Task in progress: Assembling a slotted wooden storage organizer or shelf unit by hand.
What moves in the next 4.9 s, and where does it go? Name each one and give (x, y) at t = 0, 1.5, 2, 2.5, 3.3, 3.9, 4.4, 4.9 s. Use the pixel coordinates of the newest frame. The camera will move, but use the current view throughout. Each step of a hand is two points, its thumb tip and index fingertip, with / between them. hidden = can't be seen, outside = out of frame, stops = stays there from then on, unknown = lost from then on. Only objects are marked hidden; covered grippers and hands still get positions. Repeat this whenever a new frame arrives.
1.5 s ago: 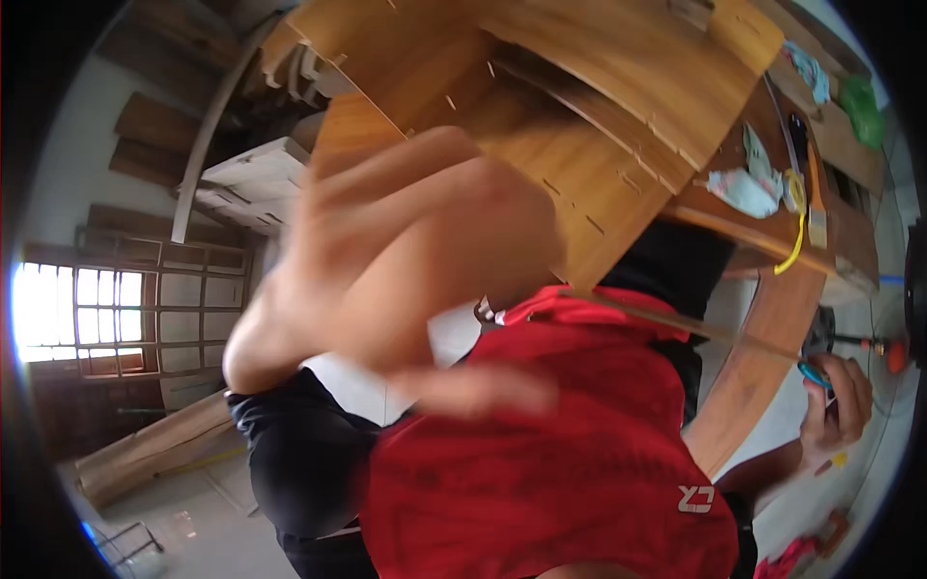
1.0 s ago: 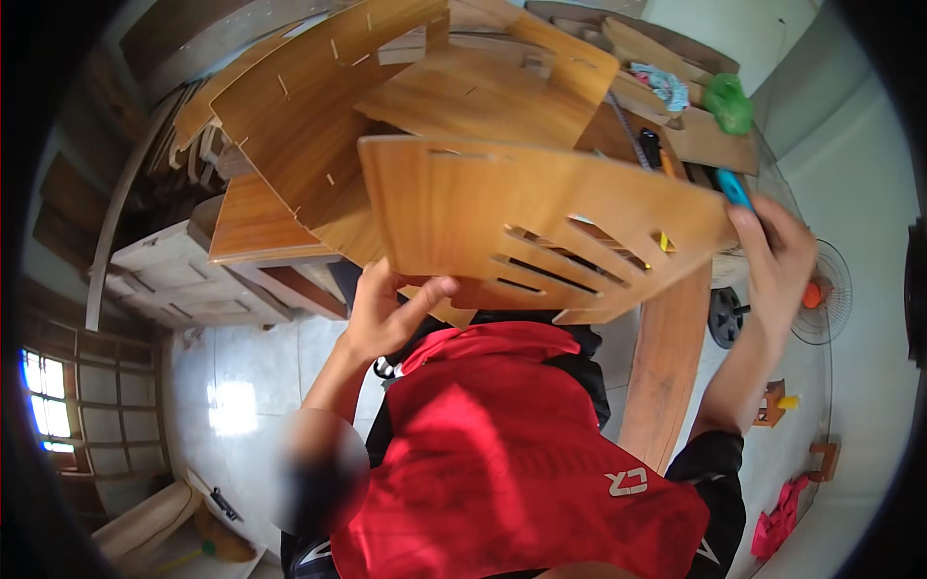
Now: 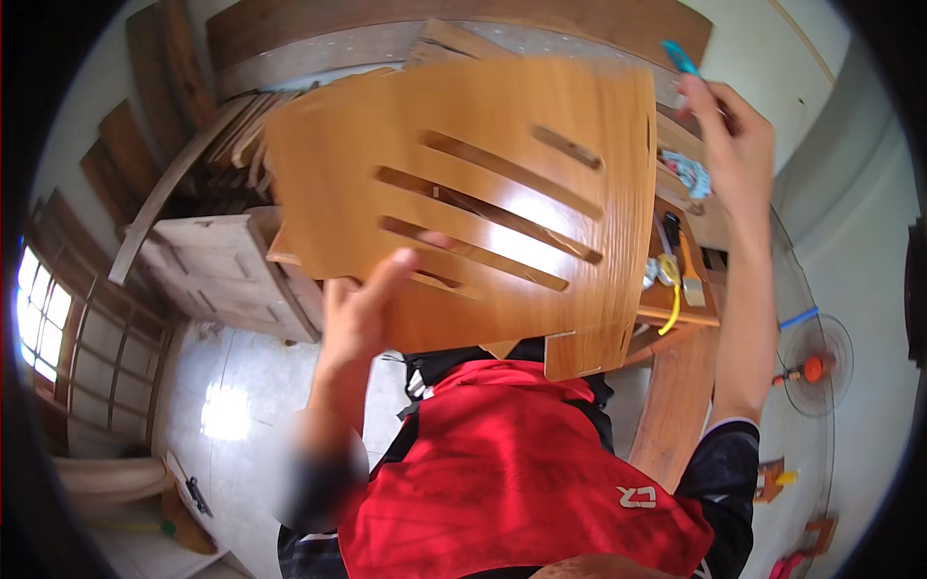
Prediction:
wooden panel with diagonal slots: (471, 210) (336, 116) (326, 123) (329, 107) stops
teal and white toothbrush: (685, 65) (546, 233) (537, 238) (531, 232) (637, 261) (621, 261) (552, 180) (565, 243)
partly assembled wooden shelf unit: hidden (456, 194) (456, 193) (459, 188) (484, 204) stops
left hand: (403, 253)/(405, 221) (286, 145)/(325, 100) (289, 149)/(310, 119) (249, 163)/(244, 140) (369, 233)/(351, 224) (373, 150)/(353, 114) (442, 107)/(436, 81) (398, 122)/(409, 89)
right hand: (686, 85)/(680, 92) (545, 243)/(551, 231) (545, 241)/(552, 230) (527, 241)/(544, 231) (644, 270)/(633, 254) (622, 268)/(617, 250) (569, 185)/(555, 172) (571, 260)/(577, 236)

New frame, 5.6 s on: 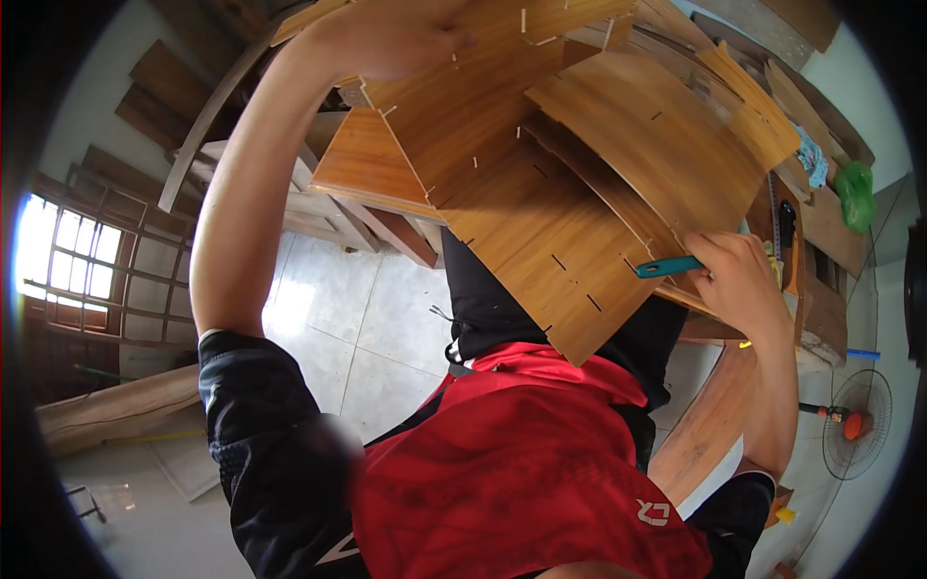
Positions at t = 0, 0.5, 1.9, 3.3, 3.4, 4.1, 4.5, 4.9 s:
teal and white toothbrush: (684, 265) (615, 145) (546, 28) (541, 25) (539, 26) (539, 27) (549, 30) (532, 31)
left hand: (464, 32)/outside (455, 31)/outside (482, 55)/outside (484, 55)/(477, 10) (482, 54)/(473, 9) (491, 53)/outside (492, 53)/outside (487, 60)/(466, 10)
right hand: (696, 269)/(703, 258) (634, 154)/(643, 137) (546, 42)/outside (538, 16)/outside (535, 19)/outside (538, 29)/outside (536, 18)/outside (527, 10)/outside

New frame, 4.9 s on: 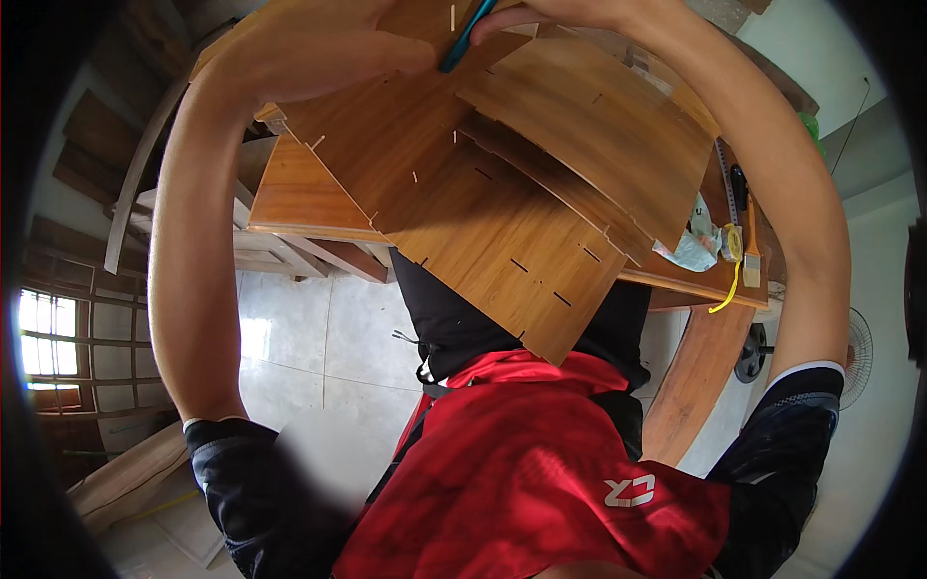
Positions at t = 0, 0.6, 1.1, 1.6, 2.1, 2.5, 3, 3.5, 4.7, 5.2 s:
teal and white toothbrush: (472, 29) (466, 32) (463, 32) (474, 21) (465, 21) (465, 29) (465, 26) (447, 31) (570, 79) (540, 166)
partly assembled wooden shelf unit: (507, 148) (501, 150) (501, 148) (506, 144) (499, 148) (498, 147) (499, 149) (493, 147) (534, 173) (545, 192)
left hand: (434, 68)/(403, 14) (422, 65)/(410, 17) (423, 65)/(409, 13) (426, 54)/(411, 9) (425, 70)/(406, 17) (417, 69)/(400, 2) (405, 61)/(405, 2) (408, 64)/outside (427, 84)/(447, 33) (474, 116)/(474, 92)
right hand: (467, 7)/outside (474, 32)/outside (473, 37)/outside (481, 15)/outside (470, 32)/outside (462, 11)/outside (470, 30)/outside (455, 1)/outside (577, 112)/(566, 87) (540, 177)/(534, 129)

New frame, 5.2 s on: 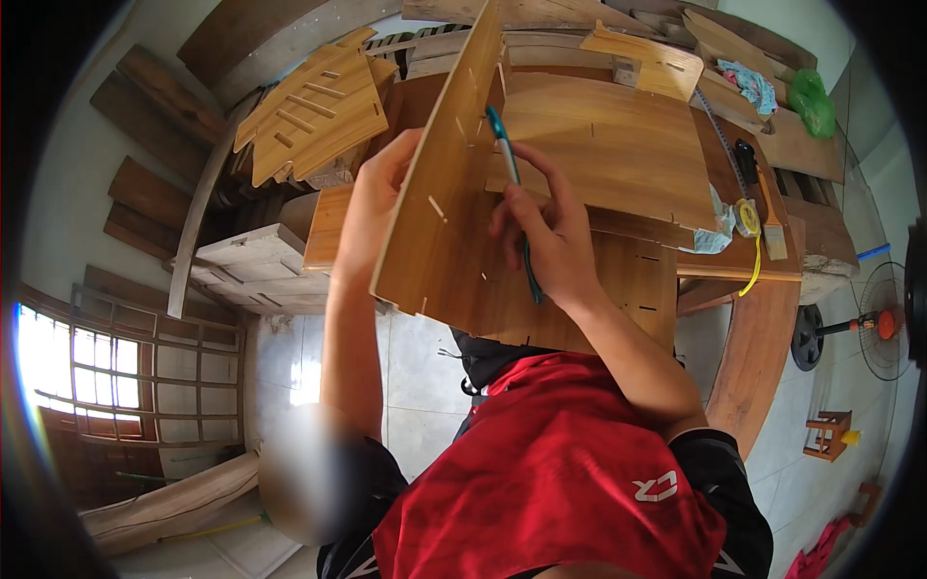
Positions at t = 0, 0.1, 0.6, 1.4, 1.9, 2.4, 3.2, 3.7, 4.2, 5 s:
teal and white toothbrush: (514, 181) (521, 180) (507, 177) (536, 174) (537, 176) (573, 196) (644, 322) (722, 173) (636, 130) (512, 156)
left hand: (445, 154)/(448, 134) (455, 153)/(460, 141) (476, 177)/(469, 139) (473, 168)/(476, 145) (461, 153)/(461, 151) (265, 222)/(264, 216) (589, 343)/(575, 328) (245, 192)/(331, 139) (451, 152)/(454, 123) (460, 166)/(493, 132)
right hand: (512, 190)/(506, 152) (518, 190)/(511, 152) (505, 188)/(501, 150) (539, 182)/(533, 149) (536, 188)/(527, 158) (549, 208)/(553, 206) (614, 322)/(611, 299) (708, 186)/(716, 190) (628, 139)/(623, 137) (504, 163)/(513, 123)

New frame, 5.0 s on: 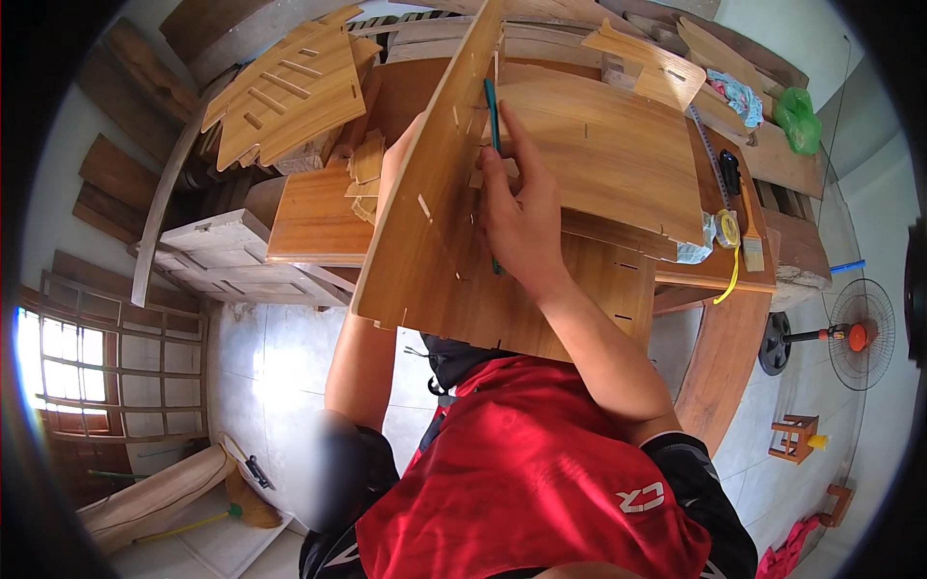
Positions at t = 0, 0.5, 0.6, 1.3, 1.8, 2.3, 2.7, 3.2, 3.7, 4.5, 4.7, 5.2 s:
left hand: (444, 162)/(482, 126) (463, 131)/(476, 116) (457, 133)/(473, 117) (460, 130)/(464, 100) (443, 125)/(472, 93) (445, 125)/(469, 92) (446, 128)/(470, 93) (449, 125)/(473, 95) (456, 123)/(485, 100) (441, 132)/(470, 116) (440, 132)/(465, 113) (445, 120)/(466, 103)
right hand: (486, 159)/(499, 117) (483, 148)/(493, 112) (485, 147)/(494, 113) (485, 151)/(490, 113) (498, 132)/(487, 117) (496, 143)/(486, 123) (495, 151)/(487, 127) (489, 152)/(494, 119) (489, 140)/(494, 113) (481, 148)/(485, 115) (480, 147)/(483, 117) (477, 140)/(482, 113)

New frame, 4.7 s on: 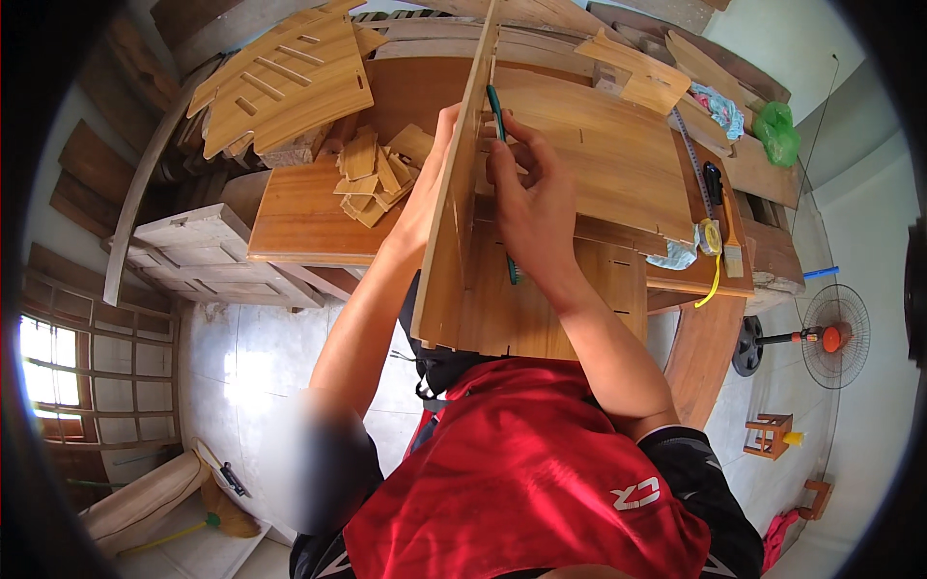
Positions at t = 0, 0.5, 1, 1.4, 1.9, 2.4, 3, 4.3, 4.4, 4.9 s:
teal and white toothbrush: (504, 156) (499, 154) (510, 160) (501, 166) (507, 171) (664, 202) (746, 240) hidden hidden hidden
partly assembled wooden shelf unit: (521, 204) (526, 202) (524, 205) (521, 204) (516, 205) (525, 206) (525, 206) (504, 227) stops
left hand: (457, 130)/(479, 113) (467, 117)/(486, 103) (460, 120)/(473, 109) (470, 111)/(471, 103) (442, 104)/(439, 107) (404, 100)/(399, 67) (570, 196)/(588, 162) (392, 93)/(420, 37) (391, 93)/(421, 37) (392, 95)/(400, 37)
right hand: (496, 148)/(498, 118) (493, 141)/(497, 114) (501, 156)/(504, 124) (492, 157)/(494, 131) (503, 144)/(498, 122) (639, 195)/(602, 182) (709, 213)/(705, 207) (656, 221)/(657, 201) (656, 221)/(657, 201) (651, 239)/(657, 205)

